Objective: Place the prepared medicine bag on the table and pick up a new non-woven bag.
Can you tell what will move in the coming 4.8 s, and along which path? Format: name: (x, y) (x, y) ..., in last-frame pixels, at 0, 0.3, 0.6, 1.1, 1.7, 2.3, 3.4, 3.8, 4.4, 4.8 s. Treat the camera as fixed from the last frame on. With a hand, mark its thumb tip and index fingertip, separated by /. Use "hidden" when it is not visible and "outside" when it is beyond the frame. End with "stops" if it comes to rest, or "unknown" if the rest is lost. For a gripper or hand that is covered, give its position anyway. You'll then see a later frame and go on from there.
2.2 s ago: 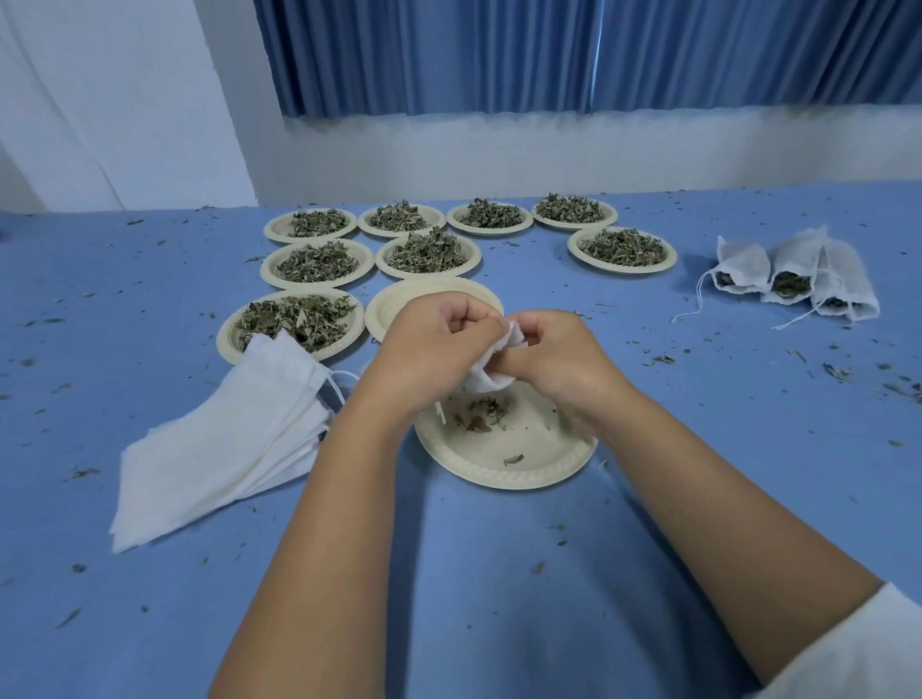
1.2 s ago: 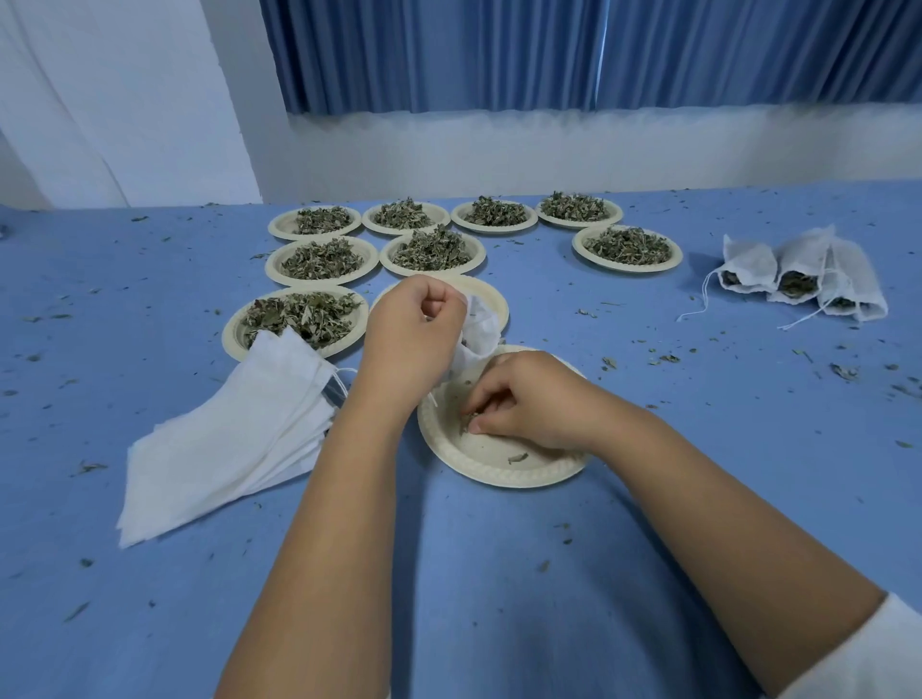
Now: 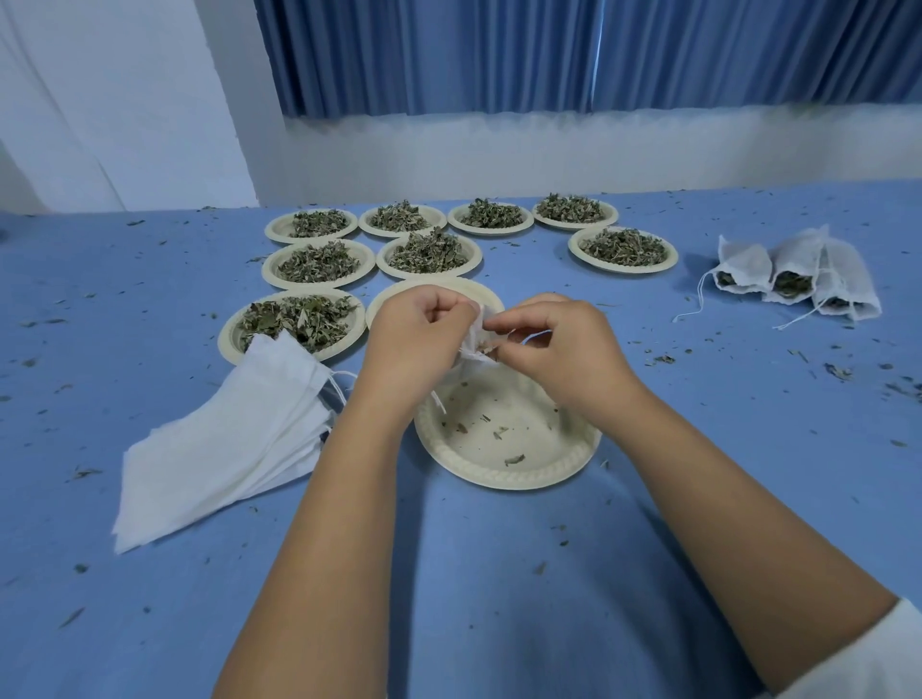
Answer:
right hand: (489, 349)/(485, 324) (489, 338)/(487, 318) (492, 331)/(492, 321) (484, 349)/(484, 345) (565, 367)/(544, 373) (515, 431)/(482, 412) (492, 426)/(460, 411) (463, 434)/(444, 436) (500, 341)/(491, 333) (481, 340)/(479, 333)

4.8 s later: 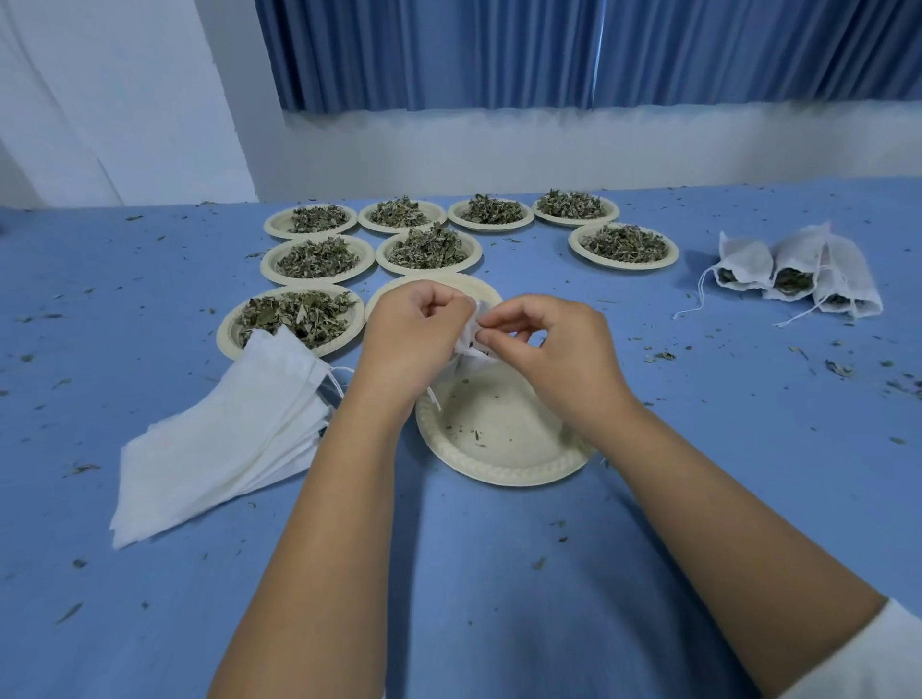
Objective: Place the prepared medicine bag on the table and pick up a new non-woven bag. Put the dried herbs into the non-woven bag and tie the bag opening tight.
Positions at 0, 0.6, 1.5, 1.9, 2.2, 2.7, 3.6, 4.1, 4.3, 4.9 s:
white non-woven drawstring bag: (468, 346) (484, 345) (500, 349) (515, 343) (531, 359) (516, 344) (483, 300) (657, 282) (726, 292) (716, 287)
left hand: (464, 300)/(475, 309) (475, 299)/(486, 306) (494, 297)/(510, 302) (506, 289)/(516, 296) (533, 307)/(545, 313) (507, 292)/(516, 301) (555, 336)/(554, 341) (584, 339)/(588, 326) (582, 344)/(590, 335) (564, 343)/(569, 336)
right hand: (481, 336)/(479, 329) (492, 317)/(478, 313) (502, 327)/(495, 333) (512, 331)/(515, 341) (516, 343)/(532, 356) (514, 329)/(517, 339) (531, 334)/(533, 338) (658, 309)/(687, 292) (712, 326)/(742, 304) (716, 299)/(735, 300)

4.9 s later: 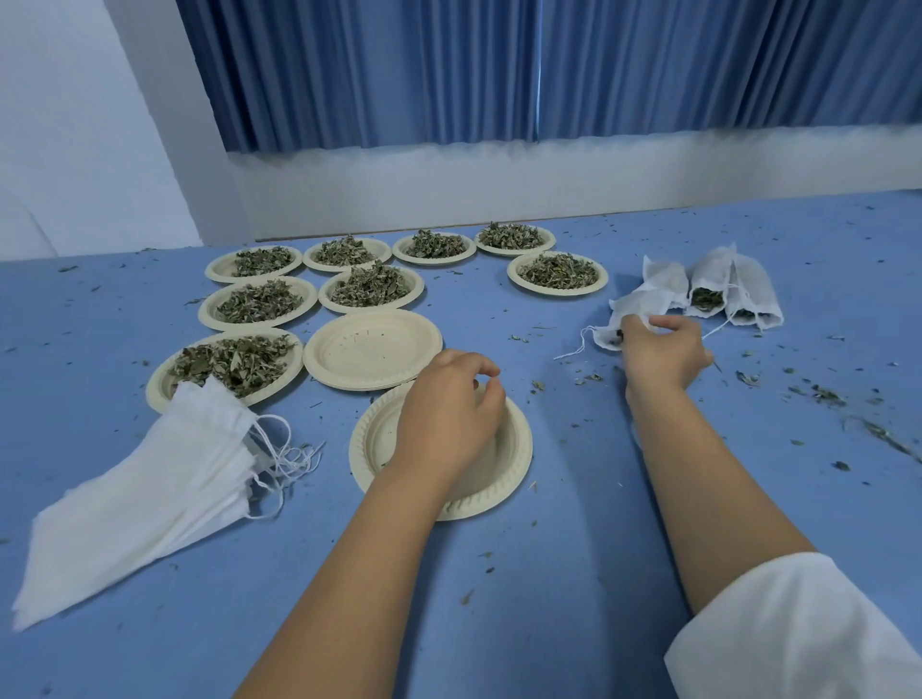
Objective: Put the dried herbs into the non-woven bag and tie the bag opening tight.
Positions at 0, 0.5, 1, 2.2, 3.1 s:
nearly empty paper plate: (454, 454) (444, 445) (448, 442) (358, 343) (355, 344)
paper plate of dried herbs: (558, 274) (558, 274) (558, 274) (548, 274) (535, 292)
left hand: (490, 374)/(496, 366) (383, 382)/(387, 376) (389, 400)/(364, 409) (378, 358)/(377, 342) (381, 356)/(382, 345)
right hand: (633, 321)/(650, 321) (516, 344)/(523, 343) (485, 381)/(473, 381) (511, 314)/(531, 308) (501, 323)/(514, 302)

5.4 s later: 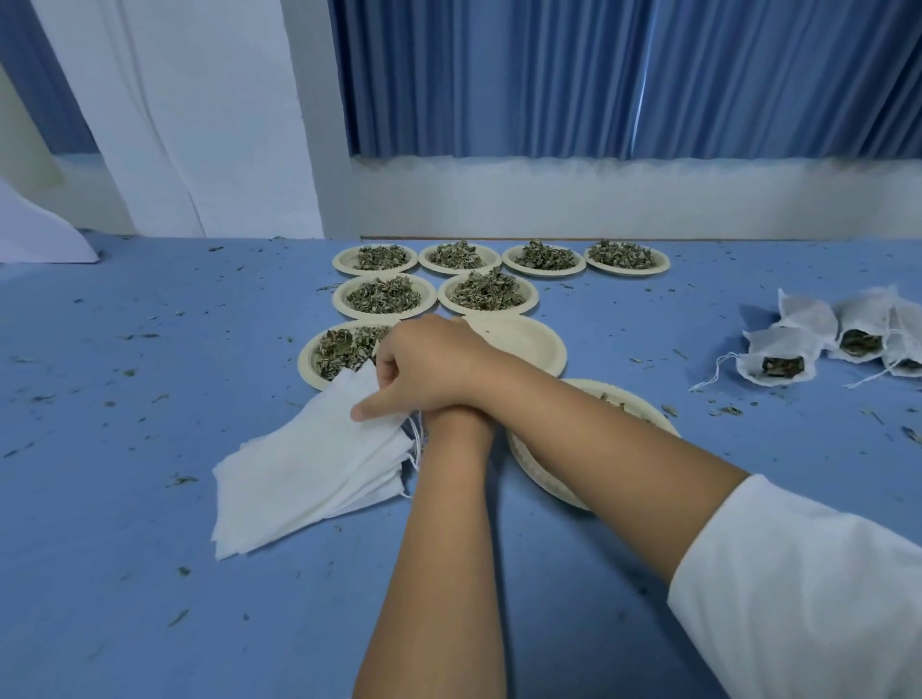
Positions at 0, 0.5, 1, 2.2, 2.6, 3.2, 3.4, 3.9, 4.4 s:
white non-woven drawstring bag: (305, 454) (314, 425) (498, 307) (539, 342) (519, 348) (540, 372) (550, 373) (556, 371) (545, 397)
clump of dried herbs: hidden hidden hidden hidden hidden (585, 422) (588, 420) (612, 371) (582, 361)
right hand: (354, 407)/(398, 391) (378, 400)/(401, 391) (515, 307)/(526, 301) (550, 358)/(545, 355) (547, 374)/(517, 370) (568, 452)/(551, 422) (568, 440)/(559, 423) (598, 366)/(600, 351) (577, 357)/(570, 343)

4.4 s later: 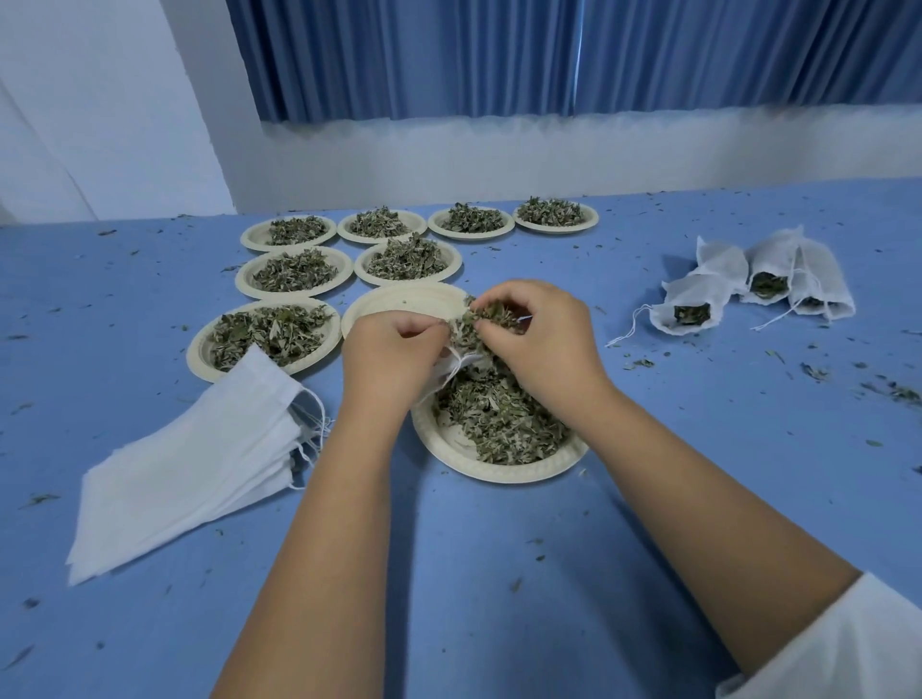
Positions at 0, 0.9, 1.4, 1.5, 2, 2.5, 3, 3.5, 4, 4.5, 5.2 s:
white non-woven drawstring bag: (445, 368) (437, 372) (451, 376) (452, 375) (466, 371) (455, 361) (454, 371) (461, 366) (464, 366) stops
clump of dried herbs: (483, 326) (467, 358) hidden hidden hidden (475, 349) (476, 348) (481, 337) (490, 359) (489, 361) (477, 356)
left hand: (440, 332)/(458, 347) (450, 334)/(466, 338) (468, 337)/(482, 337) (472, 334)/(485, 337) (480, 333)/(492, 337) (447, 317)/(460, 320) (464, 327)/(476, 331) (467, 323)/(478, 328) (464, 320)/(475, 321) (473, 323)/(482, 327) (466, 332)/(478, 334)
right hand: (478, 322)/(468, 308) (474, 364)/(455, 343) (474, 360)/(479, 355) (474, 355)/(485, 343) (469, 347)/(477, 343) (475, 380)/(490, 346) (469, 371)/(464, 357) (472, 353)/(486, 347) (465, 337)/(473, 328) (475, 336)/(481, 340) (466, 351)/(478, 330)

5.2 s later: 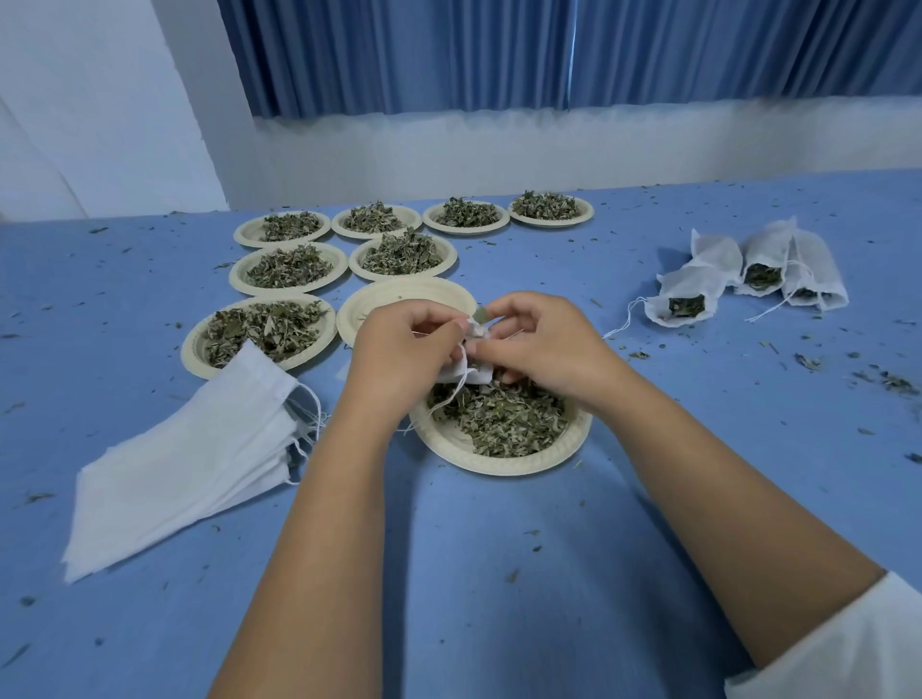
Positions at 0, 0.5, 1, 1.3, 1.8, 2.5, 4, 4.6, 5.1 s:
white non-woven drawstring bag: (464, 362) (458, 351) (455, 351) (452, 352) (442, 345) (446, 361) (454, 371) (456, 364) (454, 360)
clump of dried herbs: (473, 350) (464, 347) (455, 345) (452, 347) (444, 337) hidden hidden hidden hidden
clump of dried herbs: hidden hidden (498, 387) (497, 386) (500, 366) (476, 323) (480, 340) (479, 330) (463, 333)
left hand: (461, 325)/(473, 328) (447, 315)/(459, 319) (438, 314)/(450, 318) (437, 317)/(450, 322) (425, 312)/(439, 315) (444, 315)/(454, 316) (462, 325)/(471, 330) (452, 322)/(461, 328) (442, 316)/(454, 318)
right hand: (461, 345)/(474, 324) (477, 311)/(478, 316) (473, 329)/(489, 334) (474, 408)/(476, 375) (478, 362)/(489, 348) (472, 322)/(482, 308) (466, 352)/(478, 347) (466, 339)/(471, 303) (466, 336)/(473, 325)

